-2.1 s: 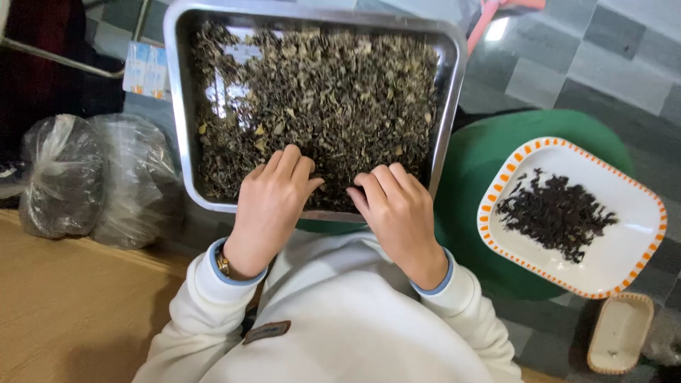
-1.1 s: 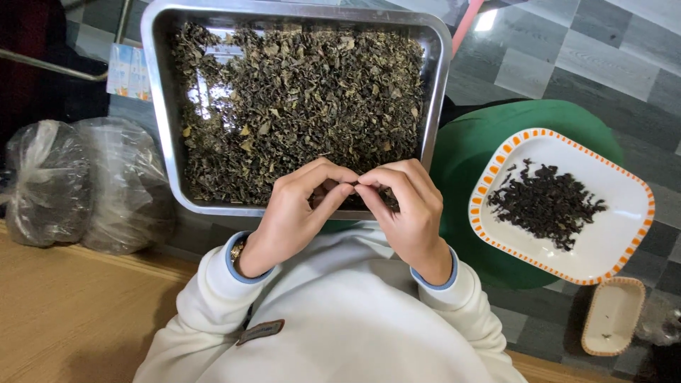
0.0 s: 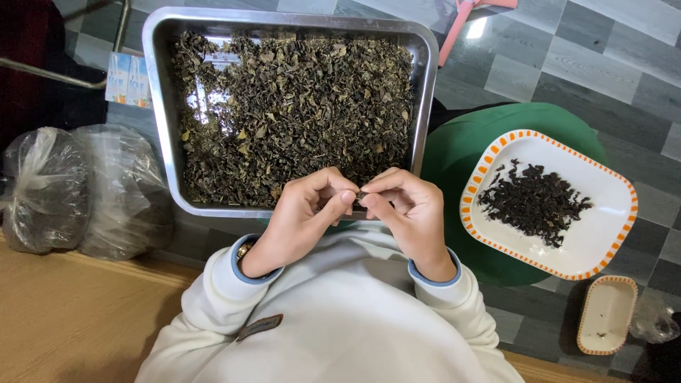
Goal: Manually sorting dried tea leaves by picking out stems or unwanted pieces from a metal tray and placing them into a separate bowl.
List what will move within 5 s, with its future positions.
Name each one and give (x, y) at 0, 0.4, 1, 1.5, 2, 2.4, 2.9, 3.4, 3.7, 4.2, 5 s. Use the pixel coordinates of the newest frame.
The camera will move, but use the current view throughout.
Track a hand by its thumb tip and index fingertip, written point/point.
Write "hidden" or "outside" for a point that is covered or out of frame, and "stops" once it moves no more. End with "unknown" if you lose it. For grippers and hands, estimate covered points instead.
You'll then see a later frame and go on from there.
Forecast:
left hand: (351, 191)/(358, 200) (312, 179)/(313, 167) (335, 165)/(328, 149) (336, 169)/(328, 149) (341, 175)/(329, 151) (342, 175)/(329, 151) (341, 171)/(331, 151) (351, 152)/(343, 111) (354, 151)/(360, 122) (345, 147)/(348, 130) (394, 171)/(396, 158)
right hand: (364, 196)/(363, 191) (512, 221)/(505, 233) (493, 193)/(518, 198) (369, 101)/(381, 89) (372, 97)/(374, 87) (369, 89)/(370, 87) (366, 96)/(370, 99) (354, 136)/(349, 135) (367, 143)/(363, 148) (359, 145)/(348, 155) (383, 136)/(356, 160)

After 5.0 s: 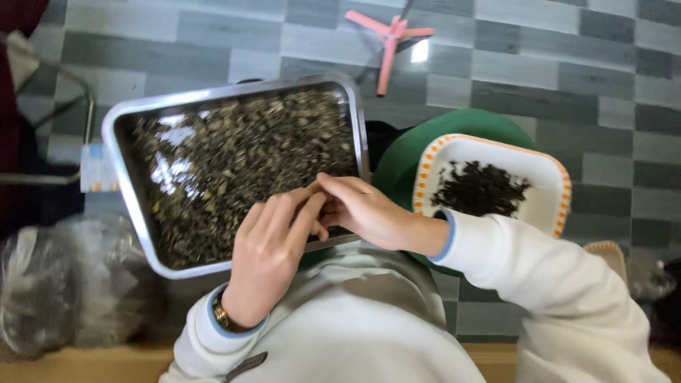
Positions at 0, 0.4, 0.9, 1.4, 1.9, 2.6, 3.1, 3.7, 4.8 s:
pile of dried tea leaves: (247, 168) (247, 168) (247, 168) (261, 177) (258, 177) (261, 177) (257, 178) (257, 175) (259, 157)
left hand: (324, 206)/(322, 196) (350, 231)/(345, 208) (261, 213)/(248, 237) (306, 184)/(302, 124) (276, 174)/(291, 154) (273, 154)/(281, 139) (335, 224)/(338, 155) (306, 190)/(323, 167) (248, 192)/(233, 212)
right hand: (318, 177)/(300, 203) (361, 192)/(365, 221) (511, 229)/(506, 222) (397, 247)/(415, 252) (385, 234)/(388, 243) (384, 233)/(386, 241) (378, 240)/(387, 241) (375, 242)/(382, 243) (348, 234)/(353, 228)

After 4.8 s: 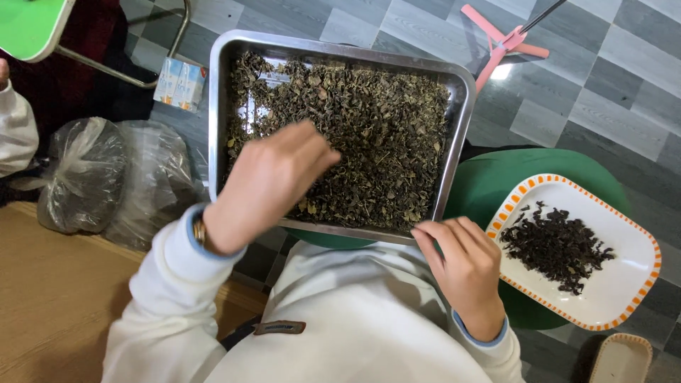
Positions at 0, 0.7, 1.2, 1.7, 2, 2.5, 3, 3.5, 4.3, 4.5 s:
small dried tea piece: hidden hidden hidden hidden hidden (346, 178) hidden hidden (372, 188) hidden
left hand: (336, 154)/(315, 168) (334, 178)/(327, 173) (341, 181)/(333, 175) (326, 165)/(311, 152) (332, 157)/(327, 140) (320, 170)/(325, 152) (328, 179)/(331, 163) (364, 196)/(367, 181) (357, 186)/(356, 175) (355, 190)/(352, 181)
right hand: (412, 231)/(421, 227) (366, 171)/(375, 166) (370, 165)/(374, 163) (398, 179)/(400, 191) (390, 185)/(394, 195) (381, 200)/(384, 191) (374, 200)/(368, 190) (381, 193)/(379, 186) (393, 193)/(399, 197) (394, 194)/(397, 193)

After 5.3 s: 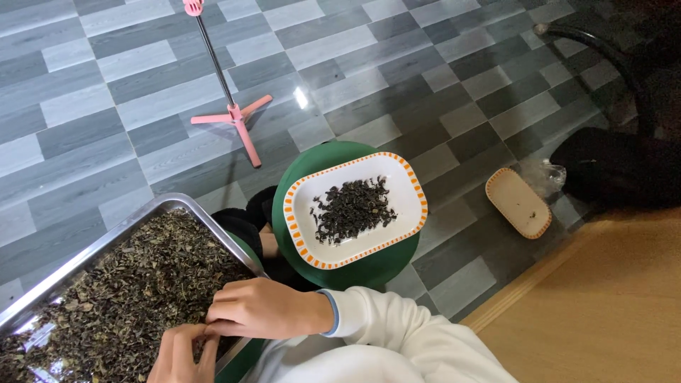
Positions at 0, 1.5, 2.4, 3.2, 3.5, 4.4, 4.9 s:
pile of dried tea leaves: (133, 298) (129, 320) (113, 334) (127, 322) (120, 327) stops
small dark tea leaf: hidden hidden hidden hidden hidden (144, 304) (137, 316)
left hand: (210, 329)/(206, 330) (179, 354)/(130, 311) (147, 368)/(123, 331) (146, 324)/(106, 287) (134, 330)/(95, 296) (134, 331)/(127, 304) (140, 327)/(120, 303)
right hand: (210, 330)/(217, 322) (201, 340)/(142, 299) (174, 329)/(145, 318) (176, 323)/(149, 280) (158, 313)/(128, 282) (159, 298)/(147, 296) (146, 306)/(134, 311)

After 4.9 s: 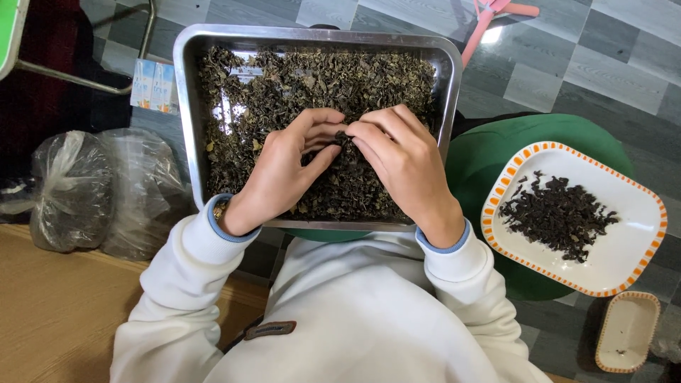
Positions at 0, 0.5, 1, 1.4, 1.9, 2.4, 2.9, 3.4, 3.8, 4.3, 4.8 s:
left hand: (335, 147)/(341, 112) (335, 143)/(346, 121) (341, 142)/(347, 128) (321, 139)/(327, 128) (334, 171)/(332, 145) (341, 168)/(334, 164) (356, 197)/(362, 195) (296, 194)/(241, 141) (328, 195)/(287, 132) (330, 172)/(305, 104) (331, 165)/(320, 101)
right hand: (354, 135)/(346, 131) (358, 134)/(354, 135) (399, 166)/(397, 168) (515, 213)/(518, 215) (544, 220)/(558, 226) (433, 209)/(450, 208) (364, 193)/(364, 193) (566, 221)/(575, 211) (362, 192)/(387, 130) (346, 173)/(343, 114) (349, 168)/(350, 112)

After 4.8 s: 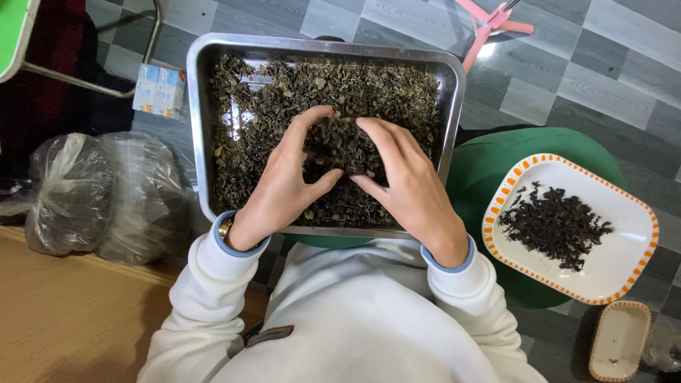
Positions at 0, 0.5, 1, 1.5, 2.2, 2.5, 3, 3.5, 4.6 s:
left hand: (339, 172)/(330, 109) (361, 169)/(372, 124) (358, 163)/(368, 130) (350, 164)/(353, 136) (333, 165)/(362, 145) (336, 155)/(357, 138) (349, 151)/(350, 152) (344, 163)/(350, 153) (351, 157)/(351, 147)
right hand: (356, 175)/(359, 121) (383, 184)/(393, 148) (375, 156)/(376, 152) (390, 160)/(388, 158) (594, 260)/(599, 263) (544, 240)/(550, 231) (403, 215)/(410, 202) (355, 154)/(349, 147) (364, 149)/(359, 143)

